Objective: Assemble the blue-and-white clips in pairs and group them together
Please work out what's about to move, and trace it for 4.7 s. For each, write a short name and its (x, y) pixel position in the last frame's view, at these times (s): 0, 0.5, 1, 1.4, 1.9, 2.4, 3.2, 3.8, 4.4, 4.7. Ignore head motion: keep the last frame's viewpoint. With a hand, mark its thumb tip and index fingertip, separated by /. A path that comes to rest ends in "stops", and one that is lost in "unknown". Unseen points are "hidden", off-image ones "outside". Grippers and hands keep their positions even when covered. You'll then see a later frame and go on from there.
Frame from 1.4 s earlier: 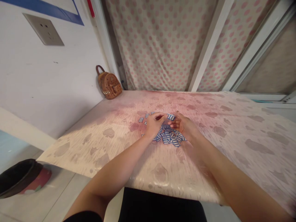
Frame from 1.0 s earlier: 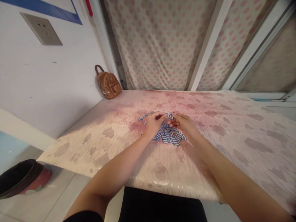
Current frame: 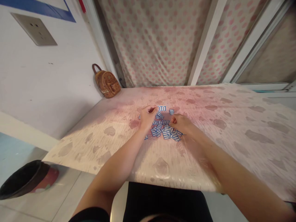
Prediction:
bunch of blue-and-white clips: (162, 109) (163, 108) (163, 110) (167, 111) (168, 112) (169, 112) (162, 108) (162, 109) (167, 111) (168, 112)
left hand: (158, 108)/(159, 108) (158, 108)/(159, 109) (160, 109)/(161, 110) (164, 110)/(164, 111) (165, 111)/(166, 112) (164, 111)/(164, 112) (158, 108)/(159, 108) (159, 108)/(159, 109) (164, 111)/(164, 111) (166, 111)/(166, 112)
right hand: (170, 123)/(171, 123) (164, 123)/(163, 121) (173, 112)/(171, 117) (171, 113)/(174, 118) (171, 114)/(174, 118) (170, 115)/(169, 106) (167, 121)/(166, 120) (168, 120)/(167, 119) (171, 113)/(172, 115) (171, 113)/(173, 116)

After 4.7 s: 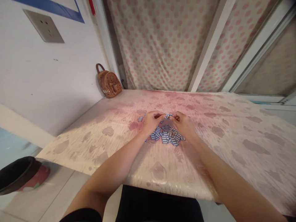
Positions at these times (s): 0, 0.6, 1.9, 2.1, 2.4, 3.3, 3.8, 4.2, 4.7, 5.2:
left hand: (166, 115)/(166, 116) (164, 115)/(164, 115) (159, 113)/(160, 113) (159, 113)/(160, 113) (160, 113)/(160, 113) (162, 114)/(162, 115) (160, 113)/(161, 114) (163, 115)/(163, 116) (167, 117)/(167, 118) (167, 118)/(168, 119)
right hand: (171, 117)/(173, 121) (170, 119)/(170, 111) (167, 132)/(167, 132) (166, 135)/(168, 132) (167, 134)/(168, 132) (173, 116)/(173, 117) (171, 119)/(171, 120) (172, 118)/(171, 119) (172, 119)/(175, 123) (171, 119)/(174, 123)

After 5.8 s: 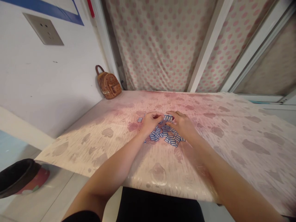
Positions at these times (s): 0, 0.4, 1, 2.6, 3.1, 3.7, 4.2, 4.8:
bunch of blue-and-white clips: (168, 118) (169, 118) (168, 116) hidden (157, 100) stops
right hand: (168, 122)/(166, 114) (169, 121)/(166, 116) (171, 117)/(172, 120) (197, 136)/(192, 140) (197, 126)/(193, 133) (193, 122)/(193, 129) (178, 117)/(175, 118) (168, 126)/(170, 125)

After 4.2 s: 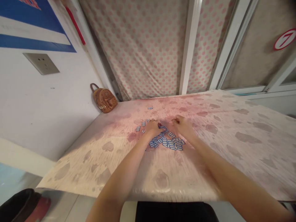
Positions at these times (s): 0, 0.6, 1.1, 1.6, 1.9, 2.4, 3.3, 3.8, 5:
bunch of blue-and-white clips: hidden hidden (157, 124) (156, 122) (154, 120) (157, 120) (165, 120) (160, 119) (168, 119)
blue-and-white clip: hidden (163, 129) (163, 129) (164, 128) (165, 125) (172, 118) (167, 122) hidden hidden
left hand: (164, 130)/(161, 127) (156, 126)/(156, 123) (155, 123)/(155, 124) (155, 122)/(155, 121) (152, 119)/(153, 117) (163, 130)/(167, 121) (163, 121)/(163, 122) (157, 120)/(157, 119) (166, 120)/(167, 121)
right hand: (173, 121)/(170, 122) (165, 131)/(167, 130) (165, 130)/(167, 129) (165, 131)/(166, 128) (168, 127)/(166, 123) (175, 121)/(172, 121) (170, 121)/(169, 123) (170, 134)/(170, 129) (171, 121)/(174, 122)

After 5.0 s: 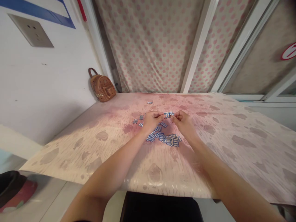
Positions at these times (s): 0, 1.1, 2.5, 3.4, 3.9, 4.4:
bunch of blue-and-white clips: (168, 115) (168, 115) (159, 110) (166, 116) stops
left hand: (167, 115)/(167, 117) (165, 115)/(166, 117) (155, 110)/(156, 111) (163, 115)/(165, 116) (165, 117)/(166, 117) (163, 115)/(164, 115)
right hand: (171, 116)/(174, 118) (169, 119)/(167, 110) (165, 125)/(167, 125) (170, 118)/(171, 122) (169, 118)/(169, 122) (167, 119)/(170, 112)

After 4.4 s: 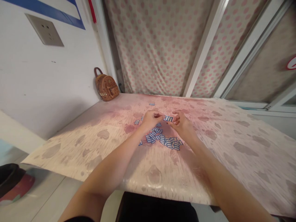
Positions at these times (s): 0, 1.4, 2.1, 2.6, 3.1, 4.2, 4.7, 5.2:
bunch of blue-and-white clips: (168, 118) (161, 111) (161, 112) (161, 113) (166, 118) (164, 115) stops
left hand: (165, 117)/(166, 118) (157, 110)/(158, 112) (157, 111)/(158, 113) (157, 112)/(158, 113) (162, 116)/(163, 117) (161, 113)/(160, 115) stops
right hand: (169, 122)/(172, 115) (168, 125)/(163, 124) (162, 131)/(162, 130) (167, 126)/(165, 127) (170, 120)/(172, 126) (169, 121)/(170, 124) stops

